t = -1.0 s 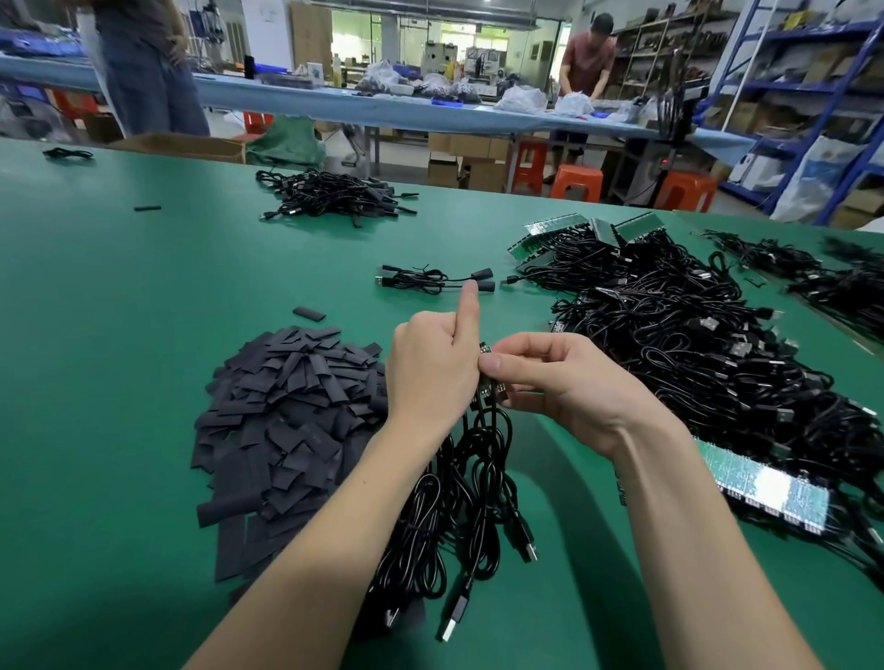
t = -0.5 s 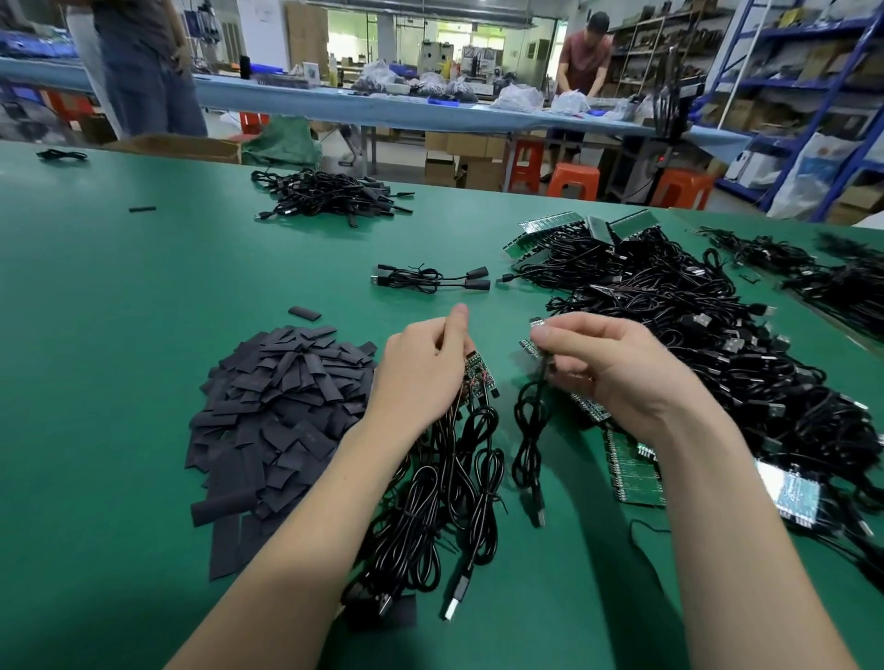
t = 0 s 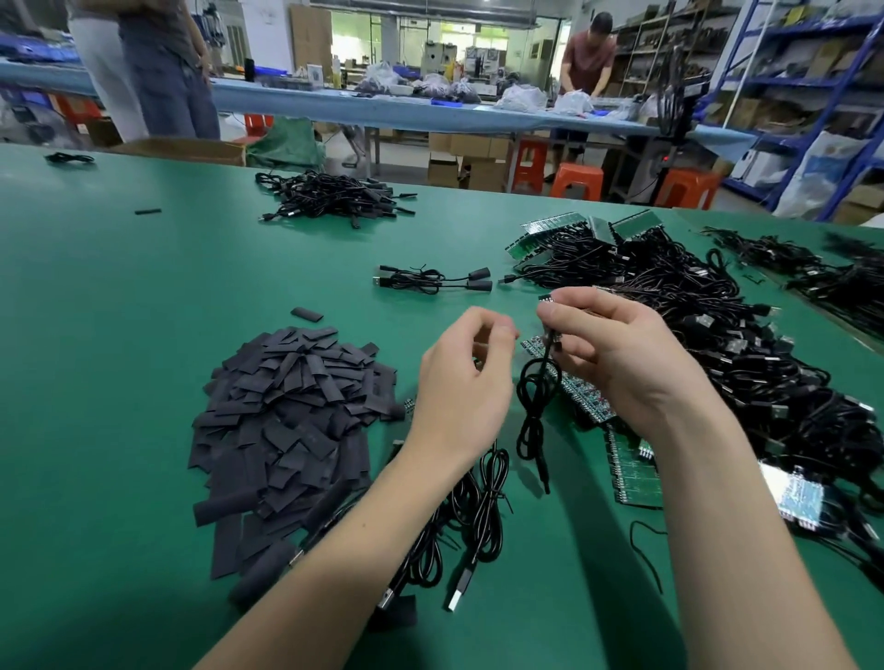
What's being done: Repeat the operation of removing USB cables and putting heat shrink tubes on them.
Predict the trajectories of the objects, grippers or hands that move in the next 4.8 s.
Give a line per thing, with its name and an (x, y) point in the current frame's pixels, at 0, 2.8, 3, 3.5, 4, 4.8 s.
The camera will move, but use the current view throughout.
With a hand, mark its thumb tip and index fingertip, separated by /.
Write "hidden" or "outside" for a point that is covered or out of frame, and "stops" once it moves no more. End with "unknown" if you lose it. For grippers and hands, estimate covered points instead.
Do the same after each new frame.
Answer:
coiled black USB cable: (536, 401) (479, 417) (478, 416) (478, 416) (475, 416) (478, 427)
black heat shrink tube: hidden hidden (545, 295) (539, 295) (549, 297) (564, 337)
left hand: (505, 316)/(521, 337) (493, 353)/(491, 346) (493, 351)/(490, 347) (501, 357)/(505, 349) (503, 366)/(512, 356) (524, 389)/(537, 380)
right hand: (534, 307)/(544, 299) (435, 263)/(433, 257) (559, 276)/(540, 265) (534, 301)/(524, 287) (547, 302)/(534, 291) (571, 346)/(546, 335)

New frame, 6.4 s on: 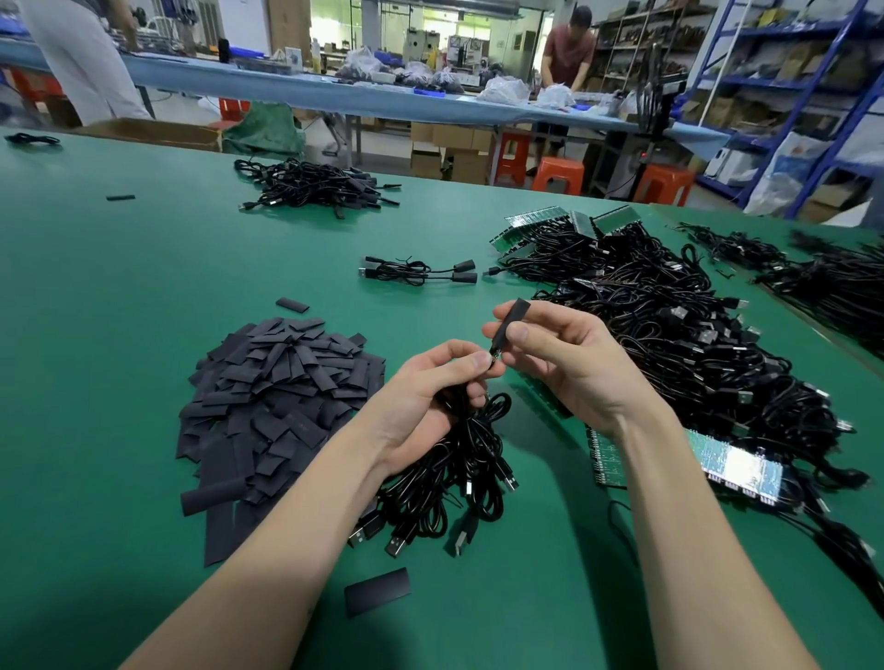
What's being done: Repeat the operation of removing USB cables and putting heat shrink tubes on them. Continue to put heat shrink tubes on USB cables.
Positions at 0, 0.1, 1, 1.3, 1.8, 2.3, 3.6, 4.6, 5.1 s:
circuit board strip with bunch of black USB cables: (442, 483) (442, 483) (442, 483) (442, 483) (442, 483) (442, 483) (442, 483) (445, 453) (432, 469)
coiled black USB cable: (459, 407) (458, 407) (460, 400) (464, 393) (461, 396) (461, 394) (485, 374) (416, 276) (416, 276)
black heat shrink tube: (510, 325) (508, 326) (509, 327) (519, 320) (512, 331) (506, 330) (511, 317) (465, 267) (465, 267)
left hand: (489, 363)/(488, 359) (489, 362)/(486, 359) (492, 352)/(480, 348) (510, 358)/(496, 342) (497, 360)/(490, 351) (500, 359)/(488, 350) (504, 376)/(493, 346) (473, 326)/(466, 336) (462, 315)/(441, 368)
right hand: (509, 332)/(494, 311) (507, 331)/(493, 314) (502, 344)/(491, 329) (517, 332)/(506, 316) (510, 341)/(499, 331) (506, 331)/(498, 306) (520, 298)/(530, 271) (483, 360)/(479, 366) (468, 360)/(475, 358)

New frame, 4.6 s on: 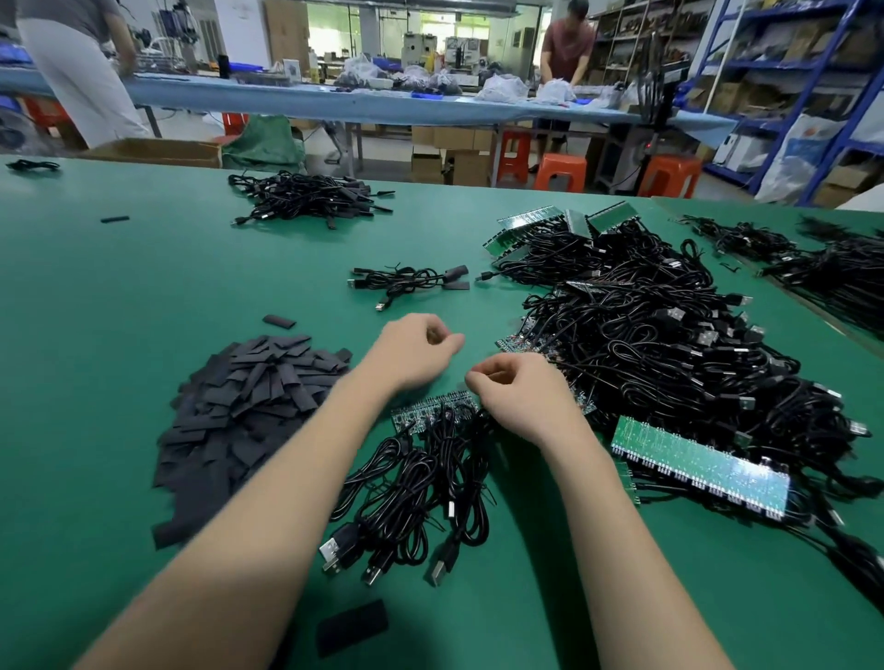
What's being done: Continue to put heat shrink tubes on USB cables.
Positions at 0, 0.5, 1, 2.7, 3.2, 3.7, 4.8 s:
circuit board strip with bunch of black USB cables: (421, 477) (405, 496) (394, 507) (417, 530) stops
coiled black USB cable: (470, 497) (468, 500) (458, 485) (480, 450) (483, 456) (486, 463) (479, 459)
black heat shrink tube: hidden hidden hidden hidden hidden (392, 303) (495, 309)
left hand: (460, 336)/(453, 346) (444, 327)/(423, 383) (424, 292)/(418, 364) (477, 364)/(475, 353) unknown
right hand: (469, 372)/(465, 379) (450, 374)/(458, 371) (443, 367)/(439, 364) (463, 301)/(476, 290) (354, 405)/(354, 383) (403, 323)/(381, 285) (498, 310)/(501, 285)

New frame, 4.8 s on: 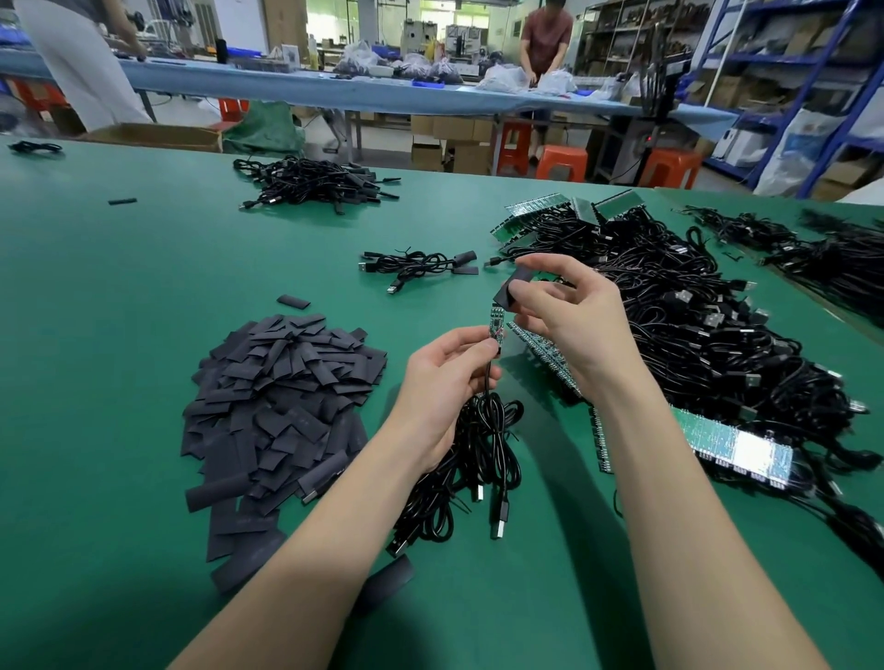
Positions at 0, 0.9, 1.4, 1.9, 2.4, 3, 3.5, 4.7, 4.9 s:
coiled black USB cable: (496, 431) (494, 440) (492, 437) (495, 435) (495, 438) (495, 426) (491, 426) (487, 412) (487, 410)
black heat shrink tube: (512, 287) (523, 303) (516, 319) (528, 317) (522, 325) (528, 325) (526, 320) (513, 311) (511, 311)
left hand: (495, 349)/(497, 338) (496, 353)/(505, 343) (496, 353)/(511, 346) (513, 353)/(502, 349) (513, 358)/(506, 353) (518, 350)/(515, 341) (511, 349)/(512, 346) (500, 341)/(501, 328) (498, 341)/(499, 330)
right hand: (516, 288)/(519, 263) (521, 306)/(519, 282) (510, 322)/(508, 306) (530, 313)/(523, 306) (519, 328)/(511, 318) (536, 310)/(525, 313) (525, 318)/(511, 318) (514, 298)/(514, 272) (513, 297)/(512, 278)

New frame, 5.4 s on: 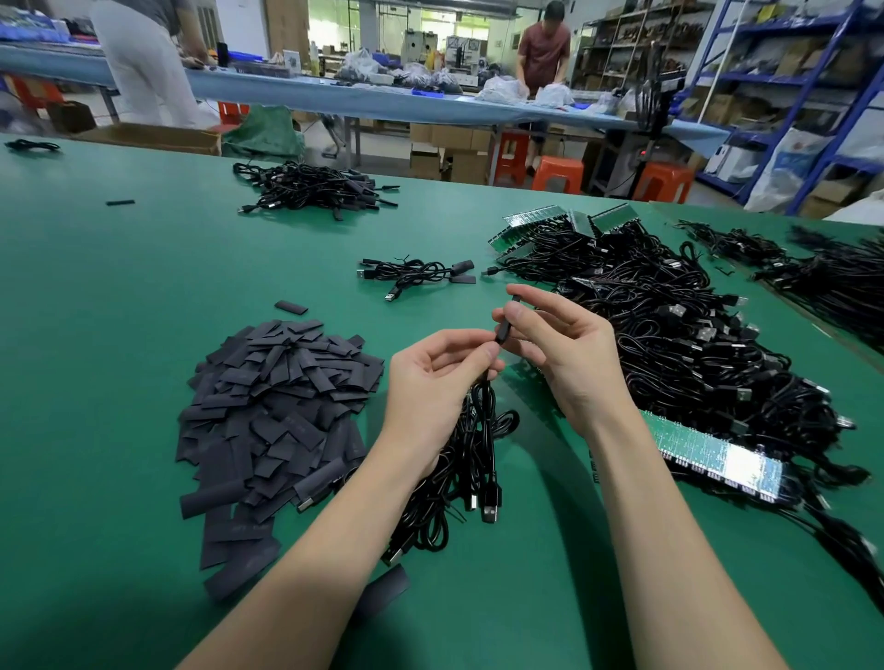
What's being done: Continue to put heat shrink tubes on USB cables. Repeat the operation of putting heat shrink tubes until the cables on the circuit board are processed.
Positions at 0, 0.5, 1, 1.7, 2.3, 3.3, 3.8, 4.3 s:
circuit board strip with bunch of black USB cables: (437, 495) (437, 495) (437, 495) (437, 495) (442, 470) (414, 464) (416, 466) (412, 472)
coiled black USB cable: (483, 421) (496, 399) (490, 344) (433, 275) (415, 303) stops
black heat shrink tube: (507, 323) (521, 308) (524, 243) (470, 281) (474, 290) stops
coiled black USB cable: hidden hidden hidden (495, 426) hidden (480, 407) (481, 408) (519, 382)
left hand: (493, 351)/(493, 341) (501, 350)/(490, 340) (500, 334)/(482, 313) (420, 284)/(425, 261) (461, 358)/(467, 363) (462, 356)/(460, 343) (464, 357)/(465, 345) (464, 363)/(449, 359)
right hand: (509, 309)/(508, 289) (528, 289)/(526, 276) (570, 283)/(544, 296) (511, 315)/(499, 321) (468, 366)/(473, 366) (461, 357)/(442, 354) (459, 350)/(442, 351) (521, 311)/(523, 315)

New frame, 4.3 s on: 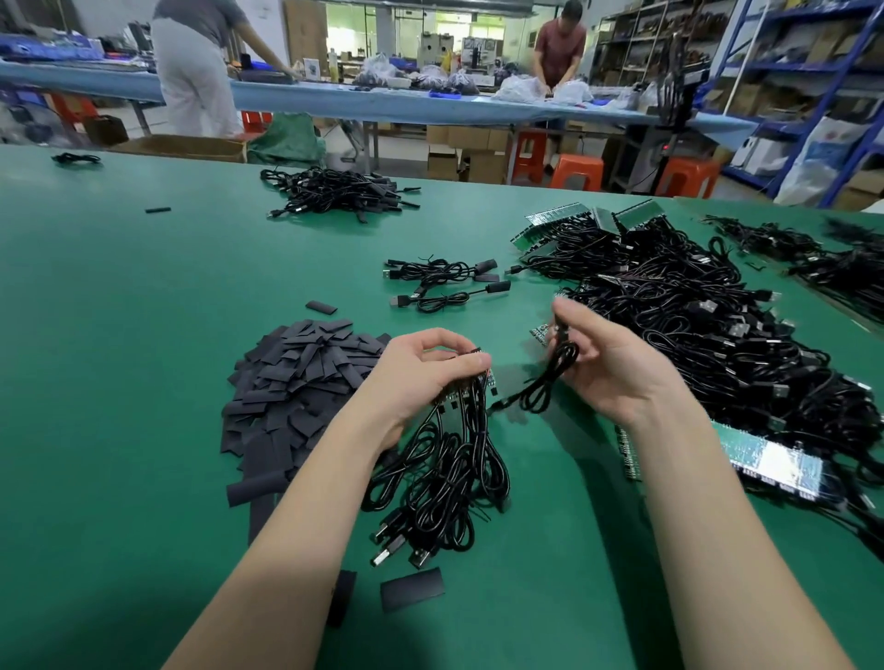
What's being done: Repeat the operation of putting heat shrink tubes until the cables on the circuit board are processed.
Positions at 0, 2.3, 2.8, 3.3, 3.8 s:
circuit board strip with bunch of black USB cables: (445, 463) (458, 500) stops
coiled black USB cable: (547, 376) (528, 412) (527, 411) (529, 412) (530, 419)
black heat shrink tube: hidden (443, 277) (558, 308) (541, 307) (563, 293)
left hand: (492, 359)/(477, 354) (530, 351)/(525, 356) (531, 353)/(526, 352) (543, 356)/(540, 354) (540, 366)/(538, 365)
right hand: (549, 307)/(550, 311) (459, 269)/(438, 265) (557, 307)/(559, 290) (543, 322)/(525, 306) (560, 302)/(551, 286)

